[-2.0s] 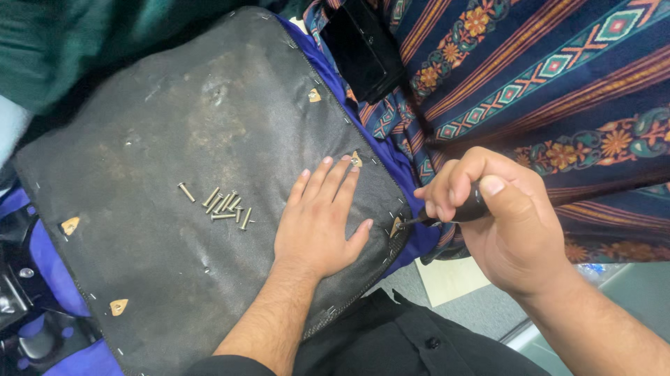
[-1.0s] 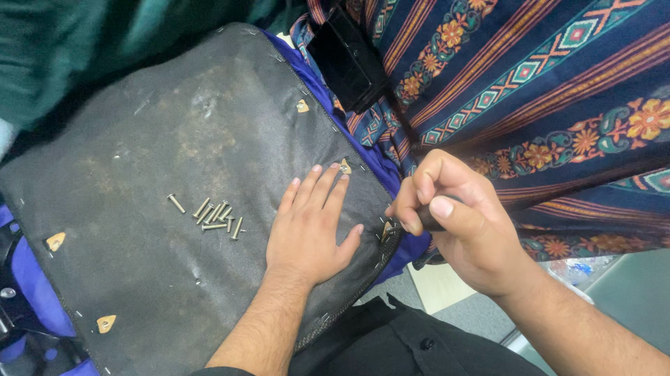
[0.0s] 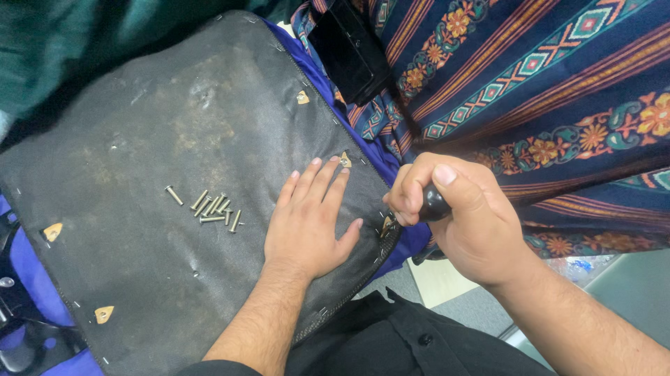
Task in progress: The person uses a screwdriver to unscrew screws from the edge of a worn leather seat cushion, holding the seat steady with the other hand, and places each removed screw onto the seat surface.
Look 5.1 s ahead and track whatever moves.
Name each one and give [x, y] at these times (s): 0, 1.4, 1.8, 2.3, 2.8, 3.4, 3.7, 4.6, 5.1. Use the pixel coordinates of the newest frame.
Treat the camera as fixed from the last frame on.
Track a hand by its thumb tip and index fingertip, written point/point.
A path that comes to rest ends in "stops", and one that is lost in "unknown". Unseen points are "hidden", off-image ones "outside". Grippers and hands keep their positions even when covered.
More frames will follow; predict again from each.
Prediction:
black-handled screwdriver: [427, 206] [411, 205] [421, 213] [411, 205] [421, 187] [415, 199] [409, 201] [418, 193] [411, 203]
left hand: [356, 221]/[342, 167] [357, 222]/[343, 167] [358, 221]/[343, 167] [358, 225]/[367, 185] [370, 259]/[382, 223] stops
right hand: [439, 166]/[413, 207] [427, 174]/[403, 197] [422, 186]/[415, 203] [426, 181]/[397, 201] [452, 152]/[419, 166] [436, 182]/[423, 179] [435, 174]/[389, 190] [447, 161]/[398, 184] [431, 180]/[409, 186]

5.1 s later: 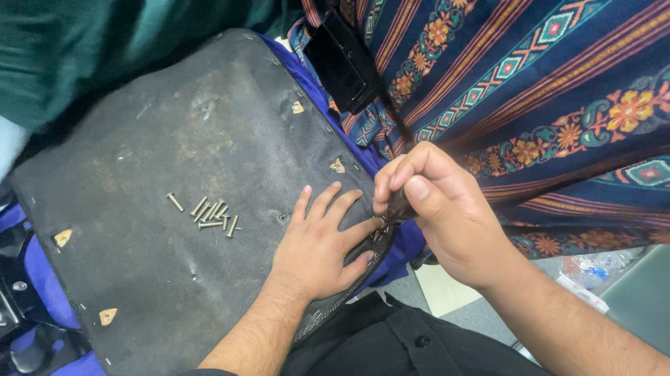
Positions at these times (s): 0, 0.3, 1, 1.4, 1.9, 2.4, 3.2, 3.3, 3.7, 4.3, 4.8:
right hand: [417, 183]/[399, 190] [420, 171]/[378, 195] [421, 171]/[385, 192] [442, 171]/[405, 181] [431, 160]/[386, 190] [408, 184]/[393, 190] [412, 185]/[403, 187] [414, 179]/[389, 193] [419, 177]/[389, 193] [418, 189]/[415, 188] [416, 184]/[389, 195]

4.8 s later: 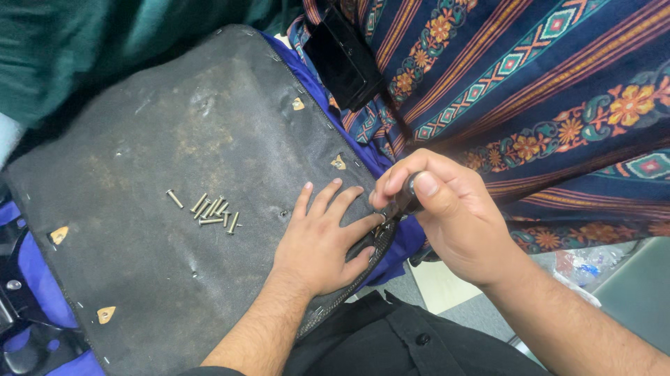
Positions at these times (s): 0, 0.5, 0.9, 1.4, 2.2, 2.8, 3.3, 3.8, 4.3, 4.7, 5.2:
black-handled screwdriver: [403, 197] [417, 192] [400, 220] [389, 225] [405, 202] [401, 184] [437, 195] [447, 203] [426, 201] [424, 200] [447, 202]
right hand: [423, 179]/[394, 190] [434, 162]/[411, 172] [407, 192]/[383, 221] [417, 218]/[397, 208] [388, 201]/[391, 198] [421, 162]/[390, 171] [466, 166]/[433, 182] [434, 193]/[435, 195] [453, 182]/[412, 192] [451, 174]/[414, 185] [487, 160]/[443, 185]

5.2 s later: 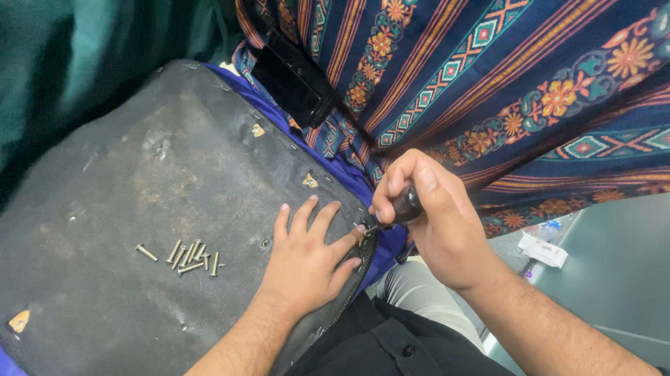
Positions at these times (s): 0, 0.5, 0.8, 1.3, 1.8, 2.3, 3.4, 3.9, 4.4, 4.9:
black-handled screwdriver: [402, 208] [389, 201] [387, 201] [394, 209] [386, 209] [392, 204] [390, 205] stops
right hand: [426, 166]/[396, 193] [408, 179]/[373, 186] [409, 175]/[382, 180] [421, 181]/[380, 202] [406, 184]/[370, 199] [395, 192]/[394, 190] [411, 186]/[383, 186] [415, 171]/[385, 179] [411, 177]/[387, 181] [404, 182]/[391, 176]

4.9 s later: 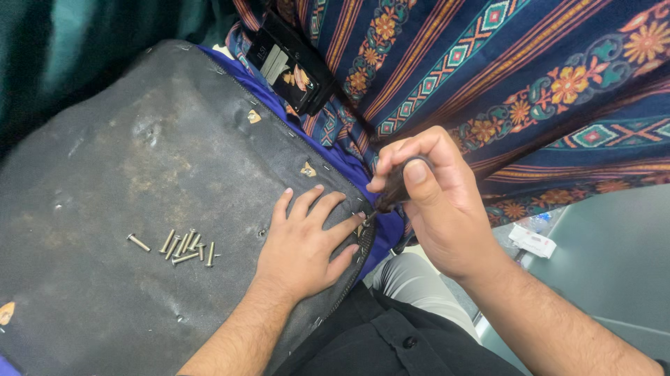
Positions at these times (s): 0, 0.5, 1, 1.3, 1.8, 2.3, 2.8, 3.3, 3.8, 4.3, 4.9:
right hand: [416, 167]/[400, 162] [420, 160]/[380, 165] [397, 174]/[383, 175] [397, 174]/[393, 164] [405, 165]/[382, 162] [403, 161]/[376, 177] [377, 185]/[372, 182] [407, 163]/[377, 173] [430, 151]/[392, 173] [399, 161]/[378, 157] [425, 146]/[386, 167]

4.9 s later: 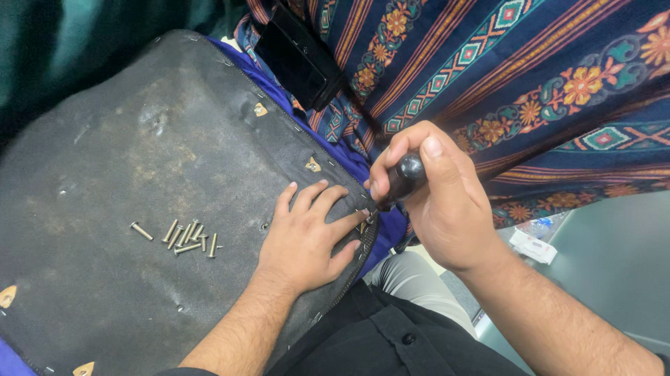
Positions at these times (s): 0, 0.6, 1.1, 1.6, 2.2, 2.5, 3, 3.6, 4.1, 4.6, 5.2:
black-handled screwdriver: [403, 178] [387, 187] [393, 176] [393, 185] [394, 181] [398, 191] [390, 182] [393, 185] [387, 185] [394, 175] [394, 186]
left hand: [355, 247]/[363, 217] [355, 246]/[363, 216] [356, 247]/[362, 217] [356, 248]/[362, 218] [356, 247]/[362, 218] [355, 248]/[363, 216] [355, 247]/[363, 217] [356, 247]/[364, 217] [357, 246]/[366, 219] [357, 246]/[363, 220] [366, 231]/[370, 221]
right hand: [435, 140]/[394, 161] [400, 163]/[374, 175] [421, 137]/[380, 161] [403, 158]/[397, 154] [417, 141]/[383, 167] [420, 168]/[394, 171] [415, 149]/[377, 154] [389, 173]/[392, 168] [399, 161]/[368, 157] [423, 139]/[387, 156] [403, 159]/[401, 164]

